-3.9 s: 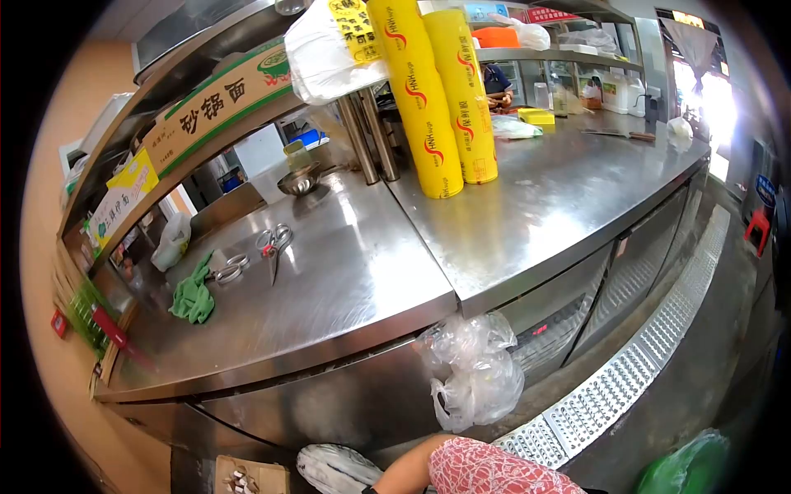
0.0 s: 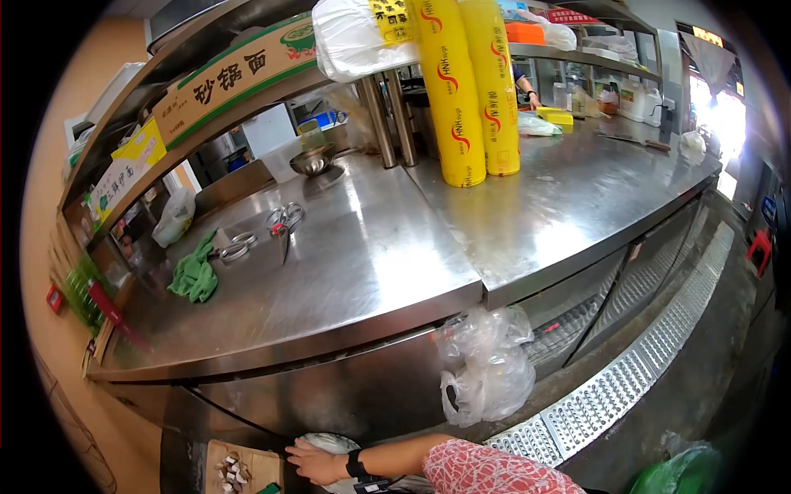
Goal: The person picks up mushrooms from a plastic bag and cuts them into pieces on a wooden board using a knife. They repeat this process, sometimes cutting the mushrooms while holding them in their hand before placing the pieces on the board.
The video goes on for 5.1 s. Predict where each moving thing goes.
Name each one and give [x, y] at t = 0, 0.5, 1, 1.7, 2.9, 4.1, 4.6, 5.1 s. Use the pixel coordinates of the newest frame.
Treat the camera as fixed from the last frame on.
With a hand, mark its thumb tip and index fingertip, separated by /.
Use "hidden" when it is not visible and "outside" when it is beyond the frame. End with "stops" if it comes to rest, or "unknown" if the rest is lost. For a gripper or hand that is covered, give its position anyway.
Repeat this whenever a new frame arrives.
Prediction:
green-handled knife: [268, 489] [268, 489] [268, 489] [268, 489] outside hidden outside [264, 492]

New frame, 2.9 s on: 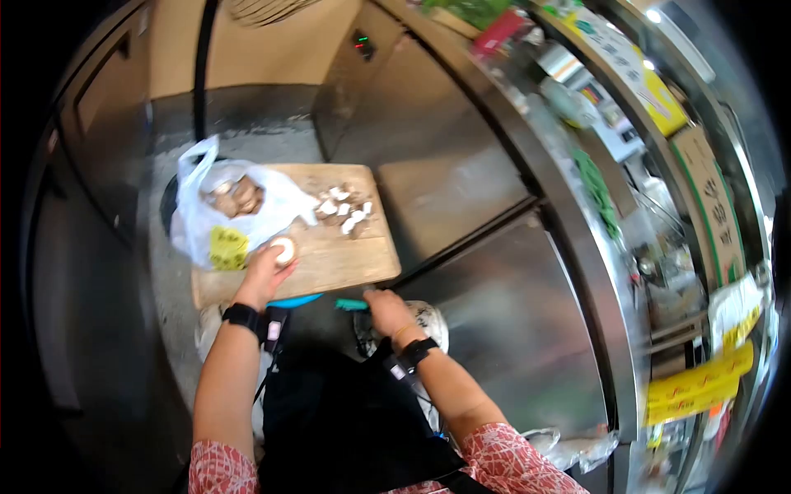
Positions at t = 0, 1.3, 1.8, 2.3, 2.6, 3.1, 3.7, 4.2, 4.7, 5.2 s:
green-handled knife: [351, 304] hidden [354, 299] [349, 266] [337, 261] [336, 240] [281, 302] [273, 282] [275, 297] [282, 293]
shiitake mushroom: [283, 251] hidden [286, 274] [309, 265] [289, 257] [248, 237] [218, 221] [210, 222] [211, 221] [206, 227]

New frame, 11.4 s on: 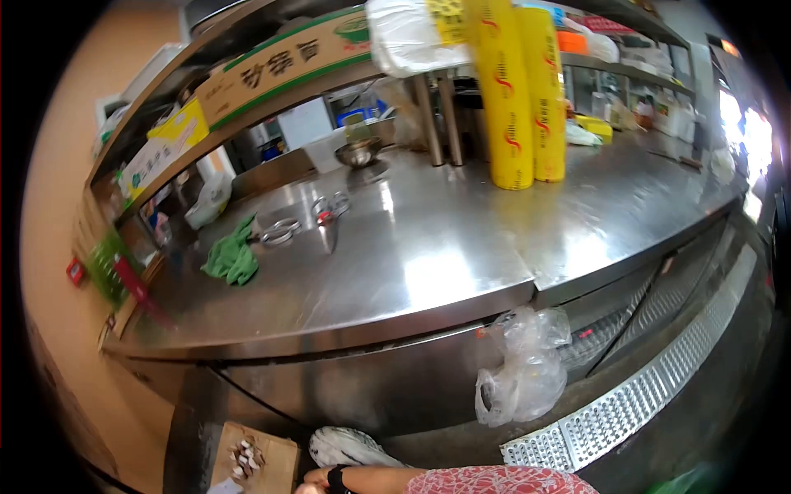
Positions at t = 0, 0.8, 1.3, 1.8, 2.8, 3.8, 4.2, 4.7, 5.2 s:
green-handled knife: hidden outside outside outside outside [284, 491] outside outside outside
shiitake mushroom: [308, 489] outside outside outside outside outside stops
left hand: outside/[310, 490] outside outside outside outside outside outside stops
right hand: [314, 491]/[317, 492] outside/[286, 493] outside outside outside/[282, 490] [296, 493]/[295, 486] outside stops

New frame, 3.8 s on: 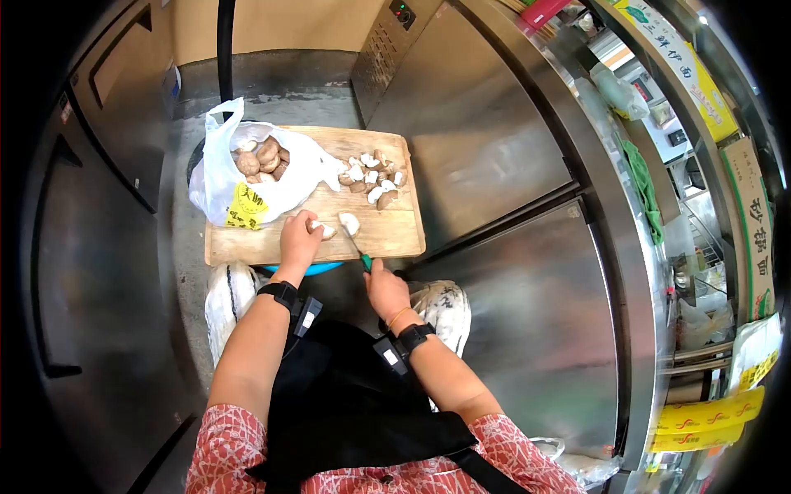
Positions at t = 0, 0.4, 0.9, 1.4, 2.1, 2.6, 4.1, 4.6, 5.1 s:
green-handled knife: [361, 254] [341, 256] [337, 259] [335, 261] [435, 197] [433, 190] [371, 235] [376, 244] [412, 207]
shiitake mushroom: [323, 230] [322, 231] [321, 232] [321, 232] [338, 221] hidden [347, 217] [345, 218] hidden
left hand: [320, 228]/[314, 222] [312, 233]/[307, 234] [311, 232]/[307, 233] [311, 231]/[308, 229] [342, 230]/[337, 212] [394, 191]/[396, 168] [347, 231]/[341, 219] [340, 227]/[333, 217] [366, 223]/[370, 207]
right hand: [365, 274]/[375, 270] [345, 275]/[357, 272] [341, 278]/[353, 276] [340, 277]/[351, 274] [427, 210]/[427, 218] [428, 204]/[427, 210] [377, 252]/[385, 249] [382, 260]/[388, 257] [409, 224]/[410, 225]

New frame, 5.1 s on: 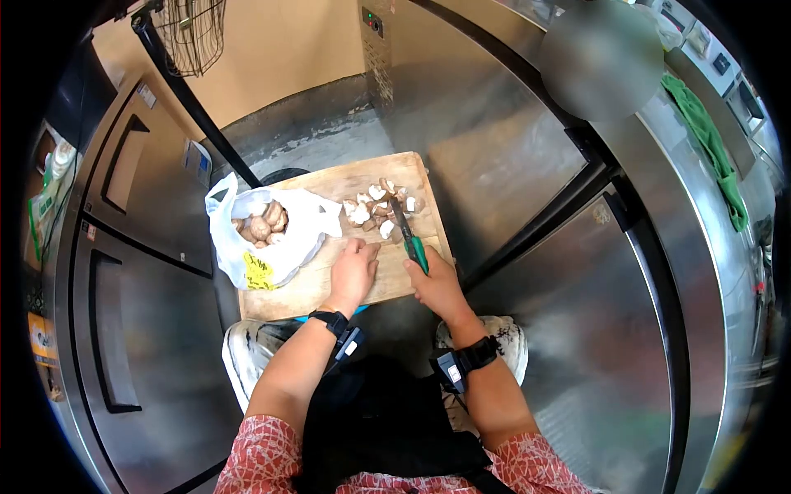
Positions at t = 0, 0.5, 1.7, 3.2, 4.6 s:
green-handled knife: [410, 242] [430, 220] [369, 220] [283, 258] [344, 234]
shiitake mushroom: hidden hidden hidden [233, 248] [277, 322]
white plastic bag of mushrooms: [266, 235] [266, 235] [265, 233] [261, 243] [213, 231]
left hand: [376, 264]/[377, 247] [398, 205]/[399, 188] [268, 266]/[257, 238] [241, 262]/[234, 245] [262, 356]/[255, 287]
right hand: [408, 263]/[415, 262] [426, 240]/[431, 236] [367, 245]/[374, 239] [289, 277]/[292, 269] [346, 228]/[331, 234]

